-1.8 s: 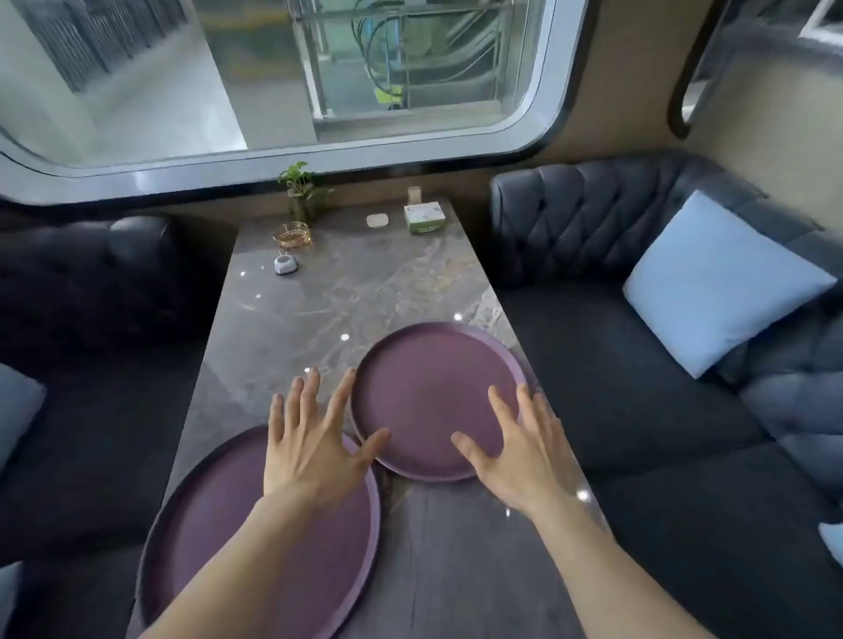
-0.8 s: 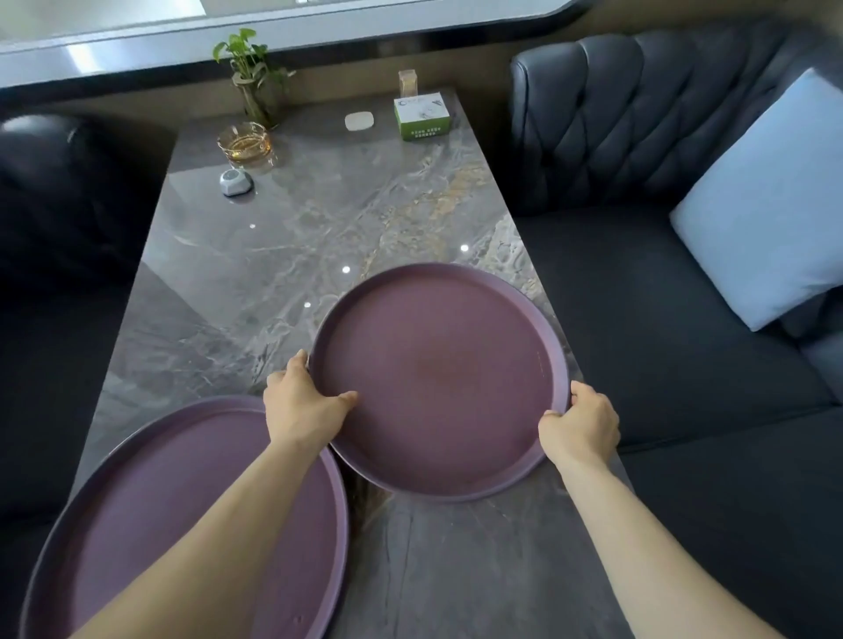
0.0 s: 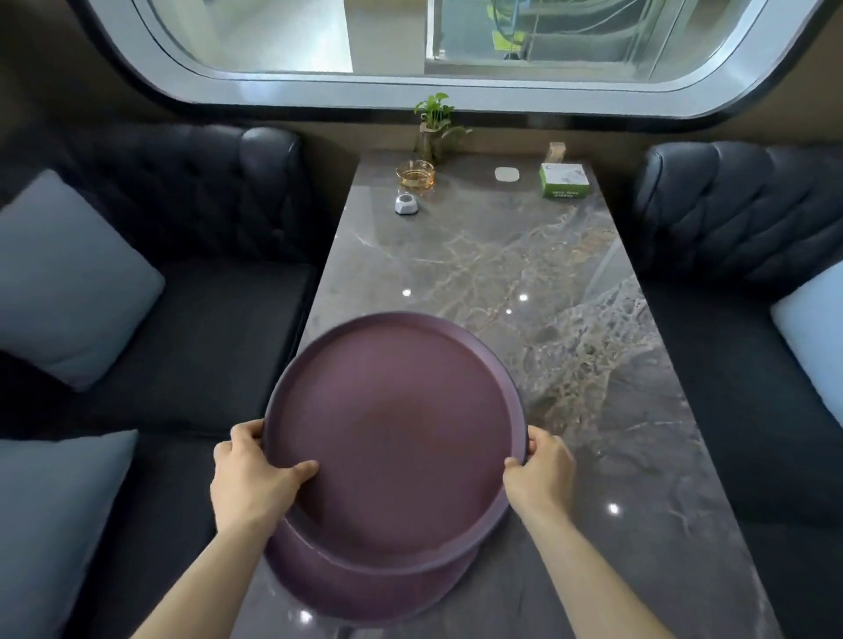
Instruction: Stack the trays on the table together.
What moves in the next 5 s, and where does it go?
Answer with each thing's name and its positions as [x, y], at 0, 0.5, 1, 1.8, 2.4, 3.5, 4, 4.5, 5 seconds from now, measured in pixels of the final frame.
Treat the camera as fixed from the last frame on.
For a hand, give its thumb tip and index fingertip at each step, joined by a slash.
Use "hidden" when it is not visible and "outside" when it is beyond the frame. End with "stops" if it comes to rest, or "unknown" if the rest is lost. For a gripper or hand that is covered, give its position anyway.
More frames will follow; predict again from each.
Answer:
round purple tray: [395, 441] [370, 490] [370, 489] [362, 514] outside outside outside outside outside
left hand: [317, 464]/[266, 428] [293, 521]/[249, 491] [302, 512]/[247, 492] [283, 547]/[223, 505] outside outside outside outside outside
right hand: [512, 461]/[518, 435] [487, 494]/[493, 470] [487, 493]/[492, 474] [491, 515]/[486, 489] outside outside outside outside outside

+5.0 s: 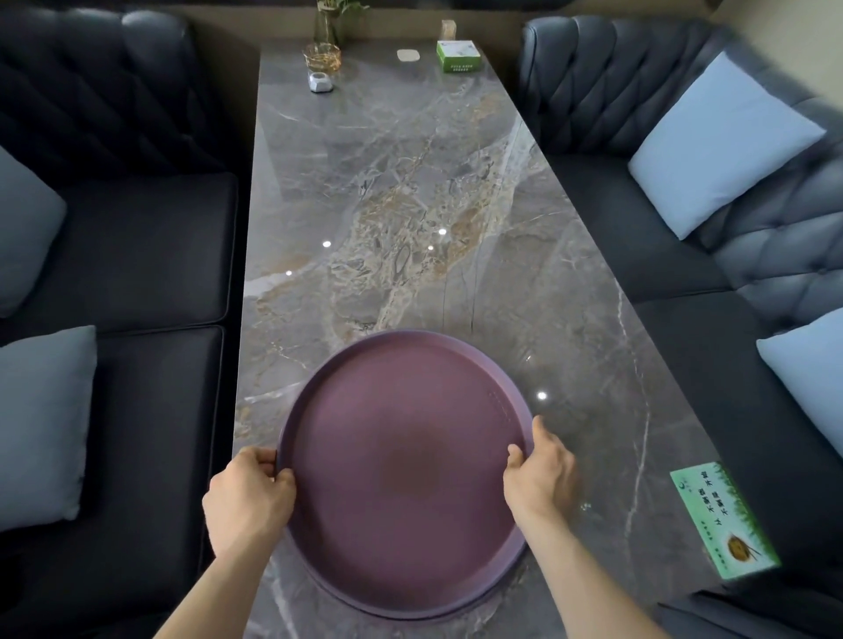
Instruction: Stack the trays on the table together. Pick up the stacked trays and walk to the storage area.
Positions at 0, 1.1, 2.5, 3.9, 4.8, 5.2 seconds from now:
round purple tray: [406, 473] [421, 474] [425, 393] outside hidden hidden
left hand: [284, 472]/[283, 460] [298, 436]/[298, 432] [328, 356]/[275, 322] outside unknown
right hand: [518, 446]/[542, 417] [539, 425]/[539, 421] [533, 343]/[565, 317] unknown

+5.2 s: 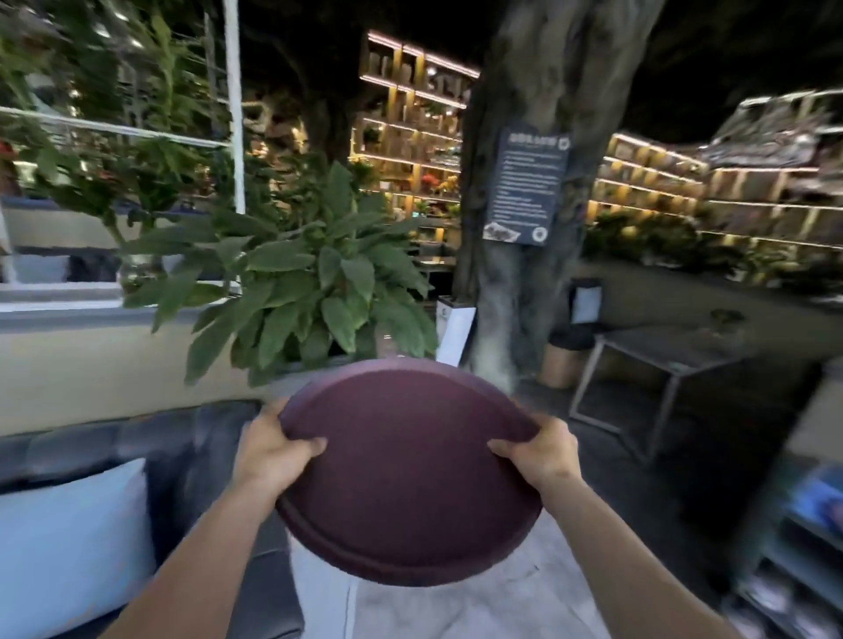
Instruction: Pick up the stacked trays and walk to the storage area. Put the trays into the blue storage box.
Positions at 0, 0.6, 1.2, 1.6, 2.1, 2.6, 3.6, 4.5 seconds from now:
round purple tray: [408, 466] [765, 541] outside outside outside outside outside outside
left hand: [323, 446]/[307, 418] [669, 476]/[638, 434] outside/[812, 445] outside/[825, 399] outside outside outside outside
right hand: [487, 444]/[507, 423] outside outside outside outside outside outside outside

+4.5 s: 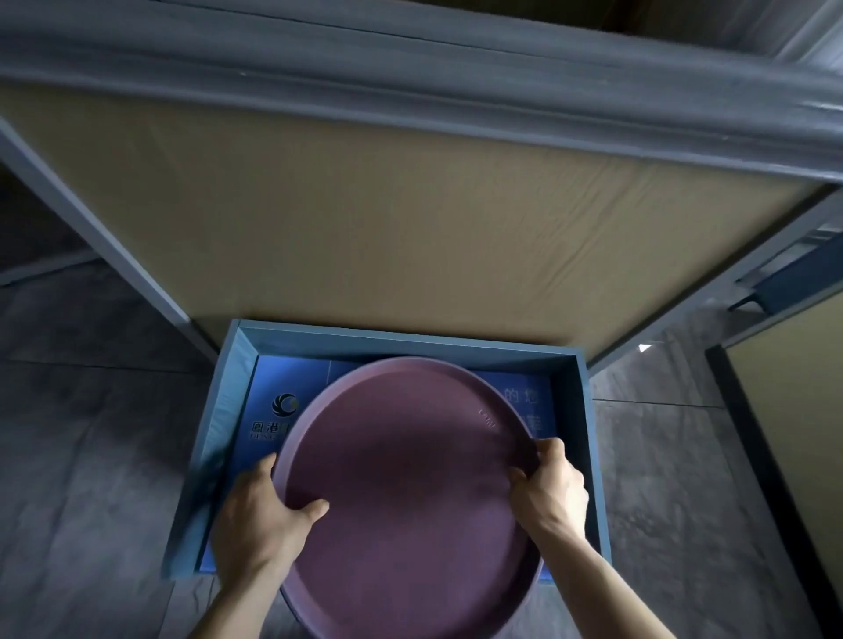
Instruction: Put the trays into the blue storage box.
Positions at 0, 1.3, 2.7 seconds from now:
left hand: [334, 503]/[275, 457] [354, 512]/[297, 437] outside/[411, 494]
right hand: [514, 471]/[536, 456] [490, 511]/[543, 443] outside/[442, 515]

